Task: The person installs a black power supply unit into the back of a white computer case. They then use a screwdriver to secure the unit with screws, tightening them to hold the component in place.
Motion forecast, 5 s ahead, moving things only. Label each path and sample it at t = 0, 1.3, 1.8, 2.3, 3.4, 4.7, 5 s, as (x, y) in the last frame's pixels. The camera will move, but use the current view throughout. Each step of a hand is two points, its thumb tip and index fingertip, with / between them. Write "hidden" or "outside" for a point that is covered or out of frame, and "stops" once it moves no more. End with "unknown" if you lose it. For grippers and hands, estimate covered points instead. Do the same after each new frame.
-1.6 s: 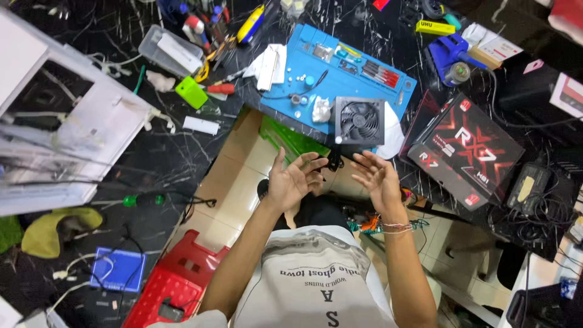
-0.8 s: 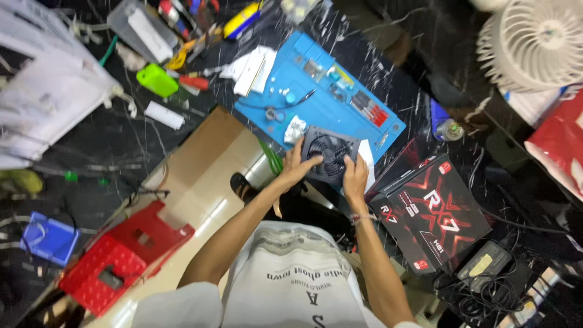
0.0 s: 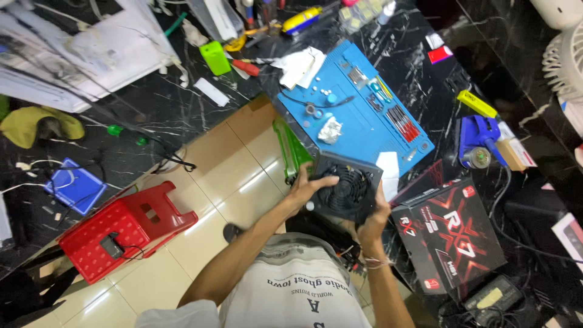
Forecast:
black power supply unit: (344, 188) (150, 291) (159, 272) (160, 259) (153, 144) (129, 77) (146, 87)
left hand: (337, 184)/(312, 167) (78, 295)/(125, 270) (110, 271)/(155, 242) (107, 247)/(157, 215) (139, 164)/(111, 129) (78, 70)/(97, 76) (92, 93)/(105, 94)
right hand: (377, 195)/(375, 168) (188, 231)/(186, 239) (214, 229)/(200, 234) (205, 267)/(197, 242) (183, 111)/(181, 123) (152, 71)/(165, 81) (178, 65)/(172, 81)

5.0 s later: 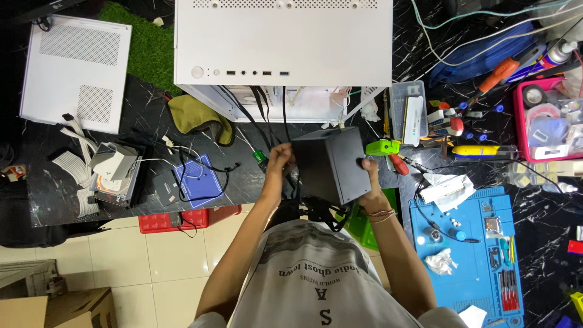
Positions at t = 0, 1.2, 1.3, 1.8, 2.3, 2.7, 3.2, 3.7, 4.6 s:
black power supply unit: (331, 166) (315, 167) (315, 167) (319, 152) (318, 137) (315, 126) (316, 124) (317, 122) (305, 116)
left hand: (289, 154)/(290, 149) (301, 154)/(292, 145) (299, 157)/(294, 144) (312, 151)/(290, 145) (332, 163)/(303, 129) (326, 148)/(304, 118) (315, 95)/(313, 99) (297, 95)/(283, 90) (294, 95)/(290, 82)
right hand: (367, 160)/(341, 154) (352, 149)/(330, 146) (350, 150)/(331, 150) (324, 157)/(320, 148) (334, 138)/(322, 141) (321, 128)/(315, 129) (327, 125)/(320, 132) (324, 123)/(319, 128) (309, 108)/(325, 116)

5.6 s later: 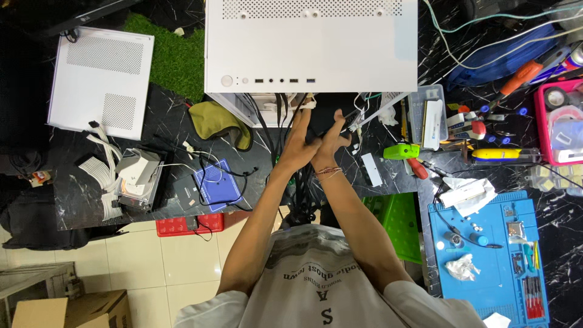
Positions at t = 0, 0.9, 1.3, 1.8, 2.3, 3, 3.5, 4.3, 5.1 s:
black power supply unit: (328, 111) (338, 111) (338, 113) (346, 112) (342, 112) (337, 113) (333, 112) (336, 112) (329, 111)
left hand: (321, 142)/(307, 105) (315, 127)/(328, 86) (313, 127)/(326, 93) (319, 122)/(331, 106) (318, 126)/(328, 109) (336, 115)/(310, 97) (319, 131)/(308, 109) (327, 127)/(308, 106) (323, 112)/(312, 109)
right hand: (342, 113)/(355, 140) (332, 108)/(345, 131) (329, 105)/(336, 120) (329, 115)/(337, 114) (328, 117)/(336, 117) (337, 126)/(326, 124) (345, 115)/(324, 119) (343, 115)/(323, 117) (336, 112)/(345, 125)

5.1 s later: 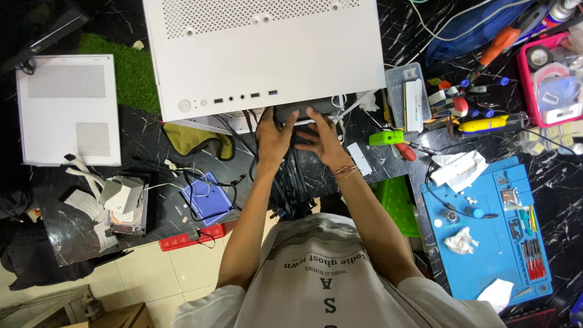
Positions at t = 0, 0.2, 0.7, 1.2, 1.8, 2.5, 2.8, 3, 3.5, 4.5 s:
black power supply unit: (303, 111) (307, 107) (315, 111) (319, 110) (318, 107) (316, 107) (314, 105) (319, 107) (316, 108) (323, 106)
left hand: (296, 115)/(285, 112) (298, 115)/(282, 114) (297, 113)/(272, 109) (320, 110)/(271, 115) (329, 106)/(291, 104) (307, 109)/(277, 106) (316, 114)/(278, 105) (317, 115)/(290, 104) (308, 108)/(280, 99) (365, 120)/(286, 105)
right hand: (310, 112)/(325, 120) (341, 125)/(336, 124) (355, 94)/(347, 86) (341, 103)/(340, 97) (352, 104)/(350, 102) (354, 106)/(350, 109) (353, 105)/(343, 104) (345, 105)/(341, 106) (359, 96)/(350, 95) (368, 86)/(347, 104)

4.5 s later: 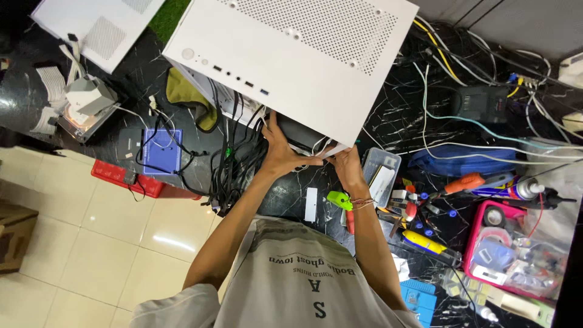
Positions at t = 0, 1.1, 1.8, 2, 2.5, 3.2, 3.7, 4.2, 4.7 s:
black power supply unit: (301, 136) (303, 131) (309, 138) (313, 141) (325, 143) (341, 145) (348, 143) (351, 144) (346, 145)
left hand: (325, 168)/(274, 115) (284, 137)/(280, 105) (283, 142)/(288, 114) (299, 144)/(282, 106) (327, 149)/(288, 108) (314, 152)/(298, 118) (325, 156)/(312, 119) (344, 166)/(318, 125) (339, 163)/(310, 120)
right hand: (348, 147)/(323, 150) (323, 171)/(321, 165) (322, 136)/(328, 124) (330, 134)/(334, 123) (348, 137)/(346, 129) (361, 144)/(346, 133) (344, 148)/(346, 138) (346, 143)/(349, 129) (348, 144)/(352, 128)

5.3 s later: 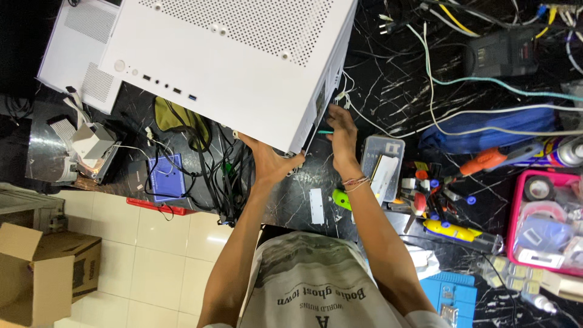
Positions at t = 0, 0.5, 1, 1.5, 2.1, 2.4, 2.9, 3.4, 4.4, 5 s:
black power supply unit: hidden hidden hidden (277, 152) (256, 159) (256, 159) hidden hidden hidden hidden
white computer case: (232, 62) (235, 53) (235, 54) (259, 58) (244, 62) (248, 62) (249, 53) (254, 65) (243, 112) (243, 112)
left hand: (310, 156)/(266, 118) (307, 158)/(271, 120) (309, 163)/(275, 120) (269, 168)/(253, 113) (244, 173)/(232, 113) (234, 139)/(226, 100) (251, 133)/(238, 103) (257, 142)/(216, 107) (229, 183)/(229, 175) (174, 226)/(176, 223)
right hand: (330, 121)/(331, 107) (347, 101)/(344, 90) (352, 36)/(345, 24) (348, 98)/(359, 79) (319, 128)/(348, 98) (311, 131)/(355, 97) (275, 168)/(288, 157) (260, 166)/(269, 159) (258, 184)/(257, 183) (210, 223)/(208, 217)

